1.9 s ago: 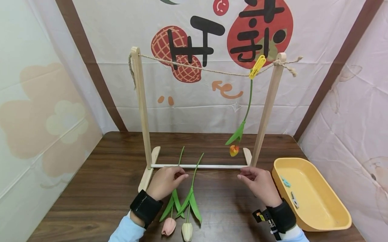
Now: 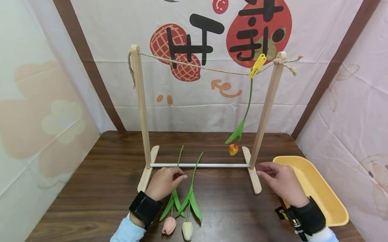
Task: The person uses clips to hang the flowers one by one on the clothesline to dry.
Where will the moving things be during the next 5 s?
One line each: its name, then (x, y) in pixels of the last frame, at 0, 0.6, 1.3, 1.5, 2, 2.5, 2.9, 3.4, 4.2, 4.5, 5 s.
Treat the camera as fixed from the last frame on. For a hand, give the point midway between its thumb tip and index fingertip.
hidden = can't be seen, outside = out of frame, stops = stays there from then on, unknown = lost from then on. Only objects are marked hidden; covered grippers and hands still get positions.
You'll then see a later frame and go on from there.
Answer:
right hand: (250, 169) (270, 162) (280, 169) (277, 173) (272, 176) (272, 175) (271, 175) (271, 176) (272, 175) (271, 175) (275, 175)

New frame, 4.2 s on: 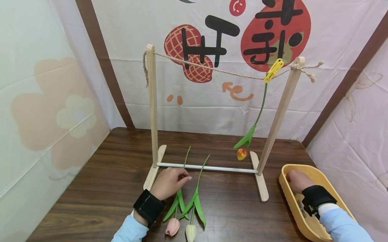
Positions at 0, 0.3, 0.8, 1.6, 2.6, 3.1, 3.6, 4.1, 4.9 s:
light blue clothespin: hidden hidden hidden hidden (306, 169) (295, 163) (282, 160) (268, 160) (251, 165)
right hand: (280, 182) (280, 182) (284, 183) (289, 182) (294, 172) (282, 165) (270, 159) (257, 161) (240, 166)

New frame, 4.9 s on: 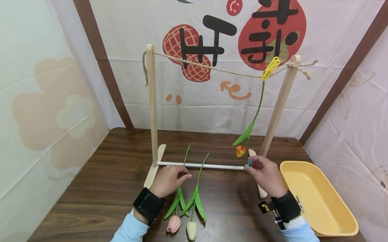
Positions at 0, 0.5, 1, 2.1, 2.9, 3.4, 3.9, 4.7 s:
light blue clothespin: (250, 162) (243, 165) stops
left hand: (183, 176) (183, 175) (184, 175) (185, 175) (182, 173) (187, 168) (194, 171) (194, 172)
right hand: (238, 163) (232, 167) stops

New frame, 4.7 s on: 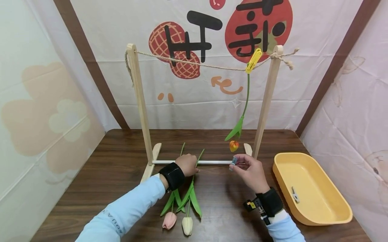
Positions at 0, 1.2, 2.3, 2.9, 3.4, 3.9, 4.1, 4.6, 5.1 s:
white artificial tulip: (192, 186) (192, 184) (194, 182) (194, 176) (196, 169) (197, 162) (199, 158) (201, 149) (203, 137)
left hand: (188, 170) (188, 172) (190, 167) (192, 161) (194, 152) (195, 145) (196, 141) (198, 133) (199, 121)

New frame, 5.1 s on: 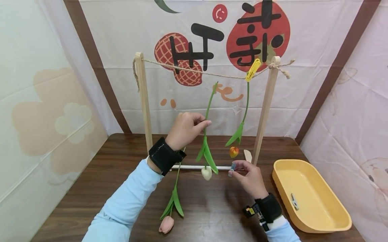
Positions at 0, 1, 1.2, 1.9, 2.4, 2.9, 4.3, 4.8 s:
light blue clothespin: (233, 167) (234, 167) (234, 167) (234, 167) (233, 165) (233, 167) (237, 138) (234, 117)
white artificial tulip: (205, 141) (207, 127) (207, 127) (208, 124) stops
left hand: (201, 125) (201, 112) (202, 111) stops
right hand: (222, 168) (223, 168) (223, 168) (224, 168) (223, 167) (224, 168) (231, 138) (228, 117)

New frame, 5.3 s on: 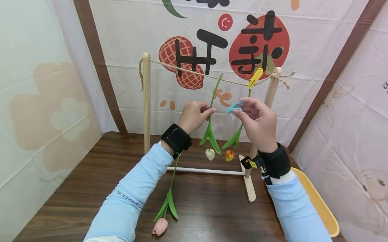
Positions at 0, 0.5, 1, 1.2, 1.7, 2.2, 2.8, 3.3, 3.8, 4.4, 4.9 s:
light blue clothespin: (235, 107) (232, 92) (231, 84) (231, 81) (230, 77) (228, 77) (225, 77) stops
right hand: (229, 106) (227, 91) (227, 82) (227, 79) (227, 75) (224, 74) (221, 74) stops

